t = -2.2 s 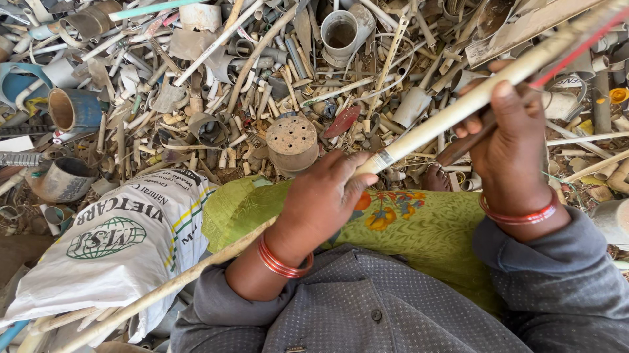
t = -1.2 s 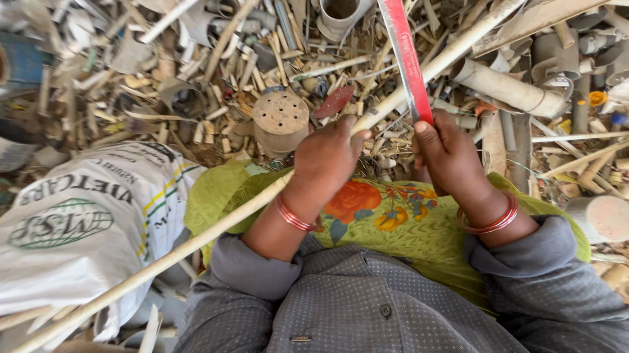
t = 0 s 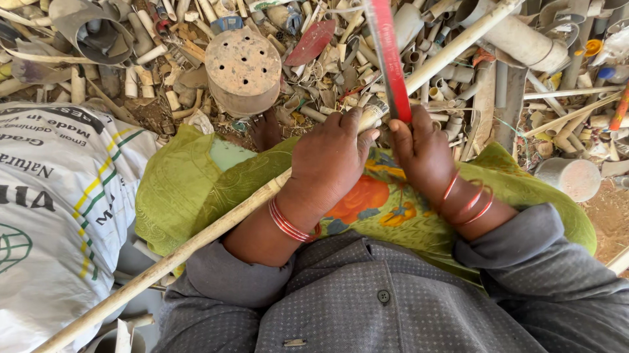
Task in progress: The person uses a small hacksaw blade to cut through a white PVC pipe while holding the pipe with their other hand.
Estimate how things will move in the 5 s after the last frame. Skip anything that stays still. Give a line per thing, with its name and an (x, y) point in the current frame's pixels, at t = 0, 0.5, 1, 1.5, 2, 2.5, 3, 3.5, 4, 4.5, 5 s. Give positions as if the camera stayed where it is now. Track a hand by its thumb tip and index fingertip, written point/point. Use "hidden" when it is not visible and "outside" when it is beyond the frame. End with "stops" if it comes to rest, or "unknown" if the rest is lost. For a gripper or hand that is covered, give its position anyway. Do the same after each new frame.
red hacksaw blade: (390, 67) (391, 60) (414, 50) (427, 46) (384, 68) (374, 69) (413, 54) (427, 52) (379, 67) (369, 75) (367, 71)
left hand: (375, 134)/(358, 114) (382, 138)/(360, 108) (386, 140)/(360, 106) (386, 142)/(360, 109) (383, 145)/(354, 112) (384, 146)/(358, 108) (386, 148)/(358, 109) stops
right hand: (393, 122)/(402, 119) (399, 118)/(403, 122) (412, 104)/(413, 107) (414, 102)/(415, 109) (392, 121)/(400, 121) (394, 123)/(398, 118) (409, 109)/(412, 111) (415, 103)/(416, 107) (391, 124)/(400, 117) (385, 131)/(397, 125) (395, 125)/(400, 117)

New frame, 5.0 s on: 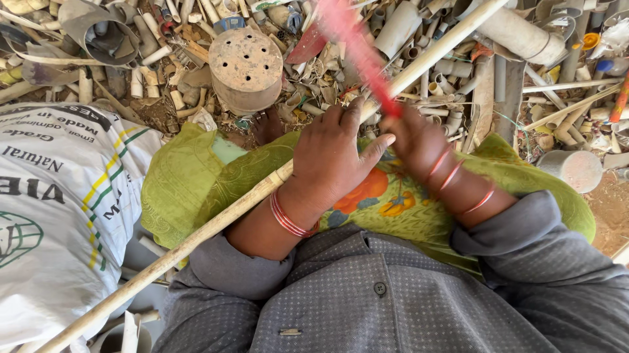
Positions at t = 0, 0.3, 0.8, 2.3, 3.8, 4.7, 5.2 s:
red hacksaw blade: (367, 65) (385, 62) (356, 74) (442, 41) (394, 58) (412, 53) (443, 44)
left hand: (389, 142)/(358, 98) (392, 140)/(362, 94) (393, 138)/(360, 99) (396, 142)/(370, 97) stops
right hand: (395, 118)/(400, 110) (397, 111)/(403, 103) (384, 134)/(391, 123) (420, 91)/(422, 95) (407, 109)/(413, 108) (412, 104)/(423, 100) (428, 90)/(430, 90)

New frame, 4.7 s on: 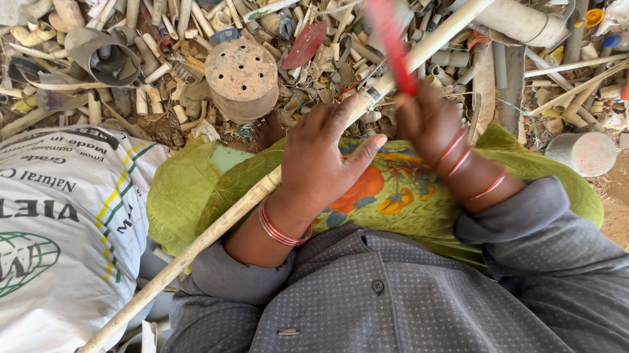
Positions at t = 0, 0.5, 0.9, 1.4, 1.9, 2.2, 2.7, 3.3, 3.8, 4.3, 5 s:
red hacksaw blade: (394, 47) (424, 34) (376, 51) (367, 55) (421, 39) (349, 65) (358, 58) (411, 37) (404, 41) (354, 61) (397, 45)
left hand: (380, 142)/(355, 94) (381, 140)/(355, 96) (377, 138)/(352, 96) (347, 135)/(339, 104) (348, 121)/(337, 99) (344, 122)/(337, 102) (348, 120)/(340, 100) (347, 120)/(341, 100) (346, 122)/(337, 101) (349, 117)/(341, 101) (349, 121)/(338, 105)
right hand: (399, 98)/(410, 92) (414, 83)/(416, 82) (386, 109)/(397, 102) (383, 107)/(390, 101) (415, 82)/(414, 85) (374, 119)/(386, 111) (384, 111)/(391, 102) (403, 88)/(403, 93) (396, 96)/(395, 97) (377, 114)/(390, 106) (396, 98)/(402, 97)

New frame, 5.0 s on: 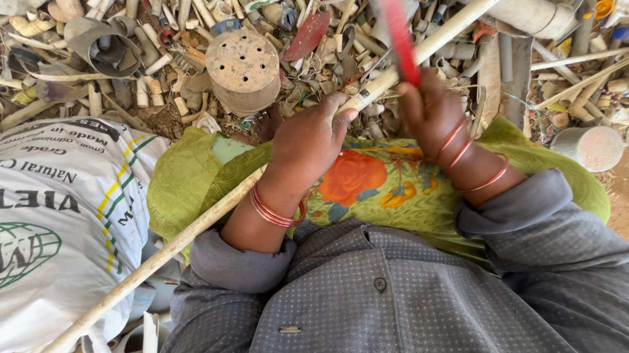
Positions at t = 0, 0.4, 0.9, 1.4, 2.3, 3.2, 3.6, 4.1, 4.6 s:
red hacksaw blade: (400, 41) (375, 51) (397, 43) (395, 46) (361, 57) (332, 77) (386, 49) (349, 64) (357, 62)
right hand: (398, 95)/(404, 93) (386, 103)/(396, 92) (395, 95)/(405, 89) (392, 95)/(401, 87) (373, 109)/(382, 98) (364, 133)/(374, 121) (388, 103)/(396, 99) (372, 119)/(380, 112) (379, 111)/(386, 102)

